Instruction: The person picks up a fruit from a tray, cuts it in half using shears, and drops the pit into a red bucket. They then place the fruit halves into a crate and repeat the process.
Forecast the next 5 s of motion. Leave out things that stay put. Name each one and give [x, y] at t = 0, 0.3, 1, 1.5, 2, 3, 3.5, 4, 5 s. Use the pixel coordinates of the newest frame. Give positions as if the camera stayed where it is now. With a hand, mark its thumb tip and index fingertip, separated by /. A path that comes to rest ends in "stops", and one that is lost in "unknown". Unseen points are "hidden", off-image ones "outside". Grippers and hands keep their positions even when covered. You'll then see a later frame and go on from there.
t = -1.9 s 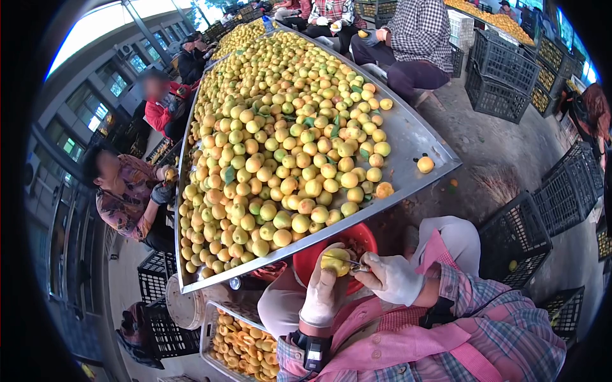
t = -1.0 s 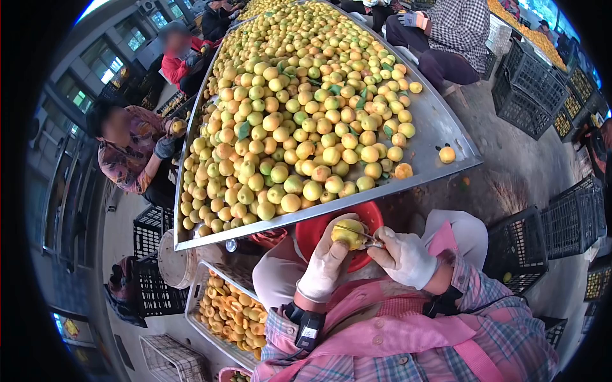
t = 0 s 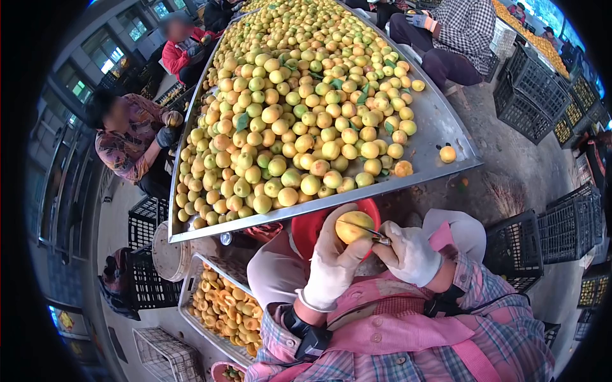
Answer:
yellow apricot: [355, 227] [360, 224] [351, 223] [355, 225] [360, 232] [356, 249] [358, 277] [362, 255] [357, 251]
red-handled curved pitting knife: [381, 238] [379, 235] [378, 235] [382, 235] [384, 242] [381, 269] [379, 281] [383, 262] [377, 261]
left hand: [369, 240]/[353, 207] [361, 240]/[366, 216] [361, 240]/[348, 204] [374, 240]/[340, 209] [382, 254]/[350, 213] [380, 260]/[357, 238] [380, 286]/[360, 263] [374, 275]/[364, 245] [376, 270]/[356, 235]
right hand: [373, 247]/[379, 229] [368, 243]/[375, 229] [368, 246]/[378, 233] [371, 242]/[378, 231] [370, 251]/[376, 238] [359, 273]/[345, 230] [367, 300]/[344, 263] [364, 284]/[349, 237] [359, 271]/[350, 221]

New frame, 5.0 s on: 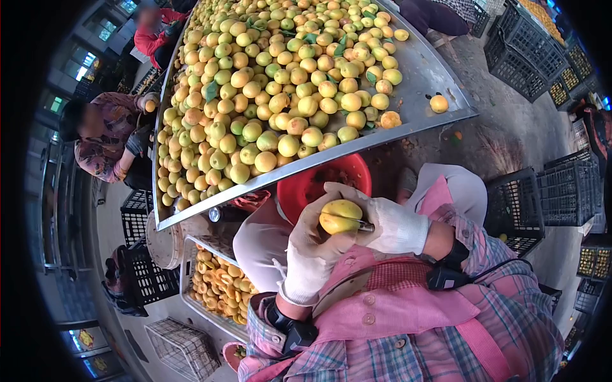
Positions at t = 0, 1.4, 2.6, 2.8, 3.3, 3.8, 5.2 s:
yellow apricot: [340, 217] [345, 233] [314, 221] [307, 231] [320, 241] [337, 245] hidden
red-handled curved pitting knife: [365, 226] [366, 243] [383, 177] [426, 167] [423, 204] [412, 216] [353, 247]
left hand: [362, 239]/[338, 198] [365, 248]/[348, 219] [300, 230]/[315, 203] [297, 244]/[311, 214] [281, 235]/[327, 218] [312, 232]/[352, 223] [343, 235]/[345, 217]
right hand: [346, 239]/[330, 181] [351, 261]/[326, 211] [359, 166]/[350, 173] [383, 149]/[359, 161] [380, 186]/[361, 217] [343, 222]/[338, 217] [318, 257]/[312, 248]

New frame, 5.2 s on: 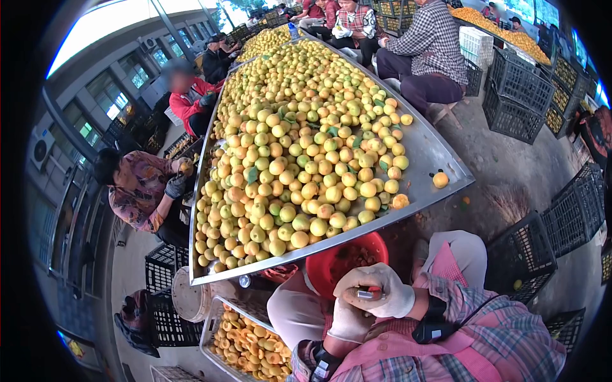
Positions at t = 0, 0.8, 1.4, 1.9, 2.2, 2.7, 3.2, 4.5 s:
yellow apricot: hidden [362, 293] [354, 288] [356, 292] [358, 294] [360, 299] hidden [355, 281]
red-handled curved pitting knife: [369, 292] [383, 247] [364, 257] [357, 300] [378, 263] [383, 261] [364, 292] [374, 261]
left hand: [363, 293]/[365, 280] [365, 290]/[364, 276] [367, 291]/[355, 275] [376, 292]/[371, 283] [353, 282]/[361, 275] [369, 297]/[365, 282] [363, 287]/[364, 280] [379, 288]/[353, 266]
right hand: [345, 300]/[342, 294] [355, 248]/[350, 260] [336, 258]/[341, 270] [333, 305]/[340, 300] [350, 270]/[355, 278] [349, 271]/[355, 275] [336, 296]/[346, 294] [360, 265]/[351, 277]

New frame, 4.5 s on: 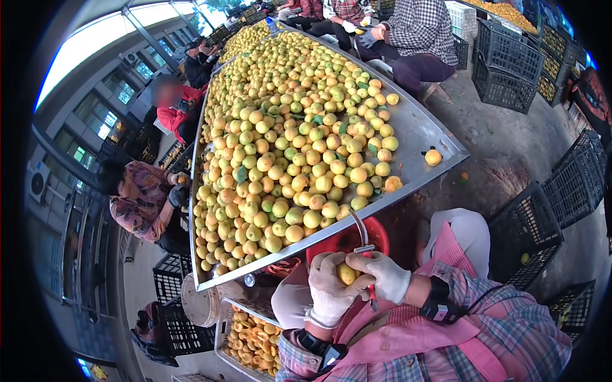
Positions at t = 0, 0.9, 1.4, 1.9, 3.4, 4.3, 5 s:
yellow apricot: [348, 273] [345, 257] [349, 264] [353, 270] hidden [337, 275] [346, 272]
red-handled curved pitting knife: [365, 250] [368, 247] [364, 261] [358, 261] [356, 273] [369, 249] [402, 251]
left hand: [374, 278]/[344, 257] [348, 253]/[344, 249] [343, 255]/[358, 254] [353, 270]/[350, 260] [357, 284]/[343, 267] [349, 286]/[331, 262] [367, 280]/[346, 251]
right hand: [351, 256]/[344, 269] [352, 258]/[343, 249] [350, 278]/[347, 260] [348, 278]/[350, 264] [346, 283]/[348, 272] [353, 258]/[343, 252] [369, 241]/[373, 261]

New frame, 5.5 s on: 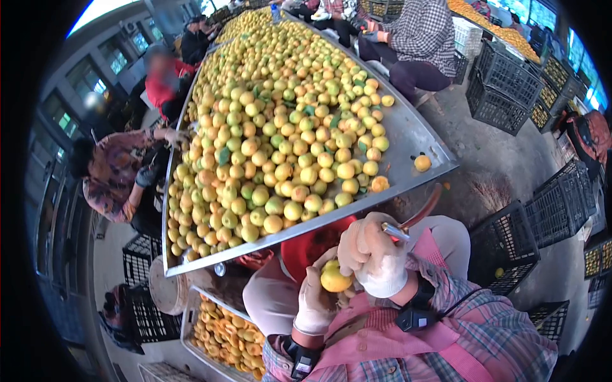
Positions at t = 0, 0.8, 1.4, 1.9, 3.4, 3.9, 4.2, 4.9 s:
yellow apricot: [336, 276] [338, 291] [325, 267] [302, 263] [288, 304] [315, 295] [325, 296] [340, 298]
red-handled curved pitting knife: [398, 231] [356, 269] [408, 226] [328, 263] [291, 262] [343, 267] [352, 267] [352, 237]
left hand: [304, 267]/[336, 252] [351, 290]/[340, 270] [300, 261]/[321, 246] [300, 271]/[292, 248] [300, 302]/[294, 291] [332, 295]/[327, 284] [342, 299]/[338, 287] [354, 305]/[353, 293]
right hand: [361, 227]/[369, 252] [320, 275]/[342, 274] [375, 214]/[371, 228] [312, 269]/[305, 254] [264, 256]/[267, 275] [306, 264]/[317, 279] [330, 267]/[330, 279] [334, 231]/[338, 261]

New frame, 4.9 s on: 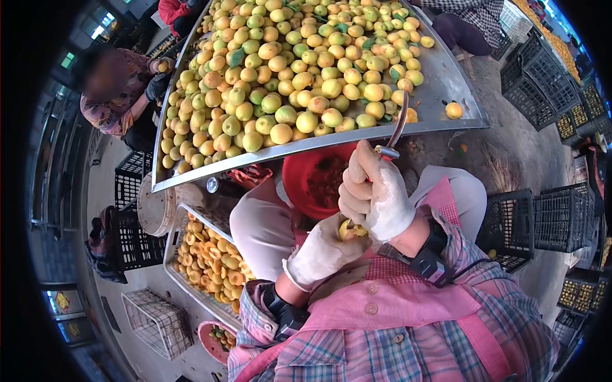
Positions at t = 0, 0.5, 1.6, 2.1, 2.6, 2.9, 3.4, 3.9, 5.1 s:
yellow apricot: [352, 230] [342, 226] [358, 247] [317, 209] [314, 204] [322, 203] [322, 201] [314, 205] hidden
red-handled curved pitting knife: [387, 153] [378, 157] [397, 163] [354, 184] [330, 196] [330, 196] [333, 193] [330, 197] [306, 133]
left hand: [368, 242]/[367, 228] [354, 221]/[340, 203] [366, 258]/[365, 227] [331, 222]/[317, 188] [319, 206]/[316, 195] [321, 208]/[323, 203] [306, 194]/[321, 198] [302, 194]/[320, 196] [215, 255]/[211, 255]
right hand: [366, 142]/[365, 180] [346, 152]/[340, 171] [380, 147]/[379, 192] [328, 190]/[324, 187] [319, 211]/[311, 197] [321, 212]/[308, 203] [320, 207]/[314, 211] [321, 217]/[311, 204] [306, 145]/[307, 144]

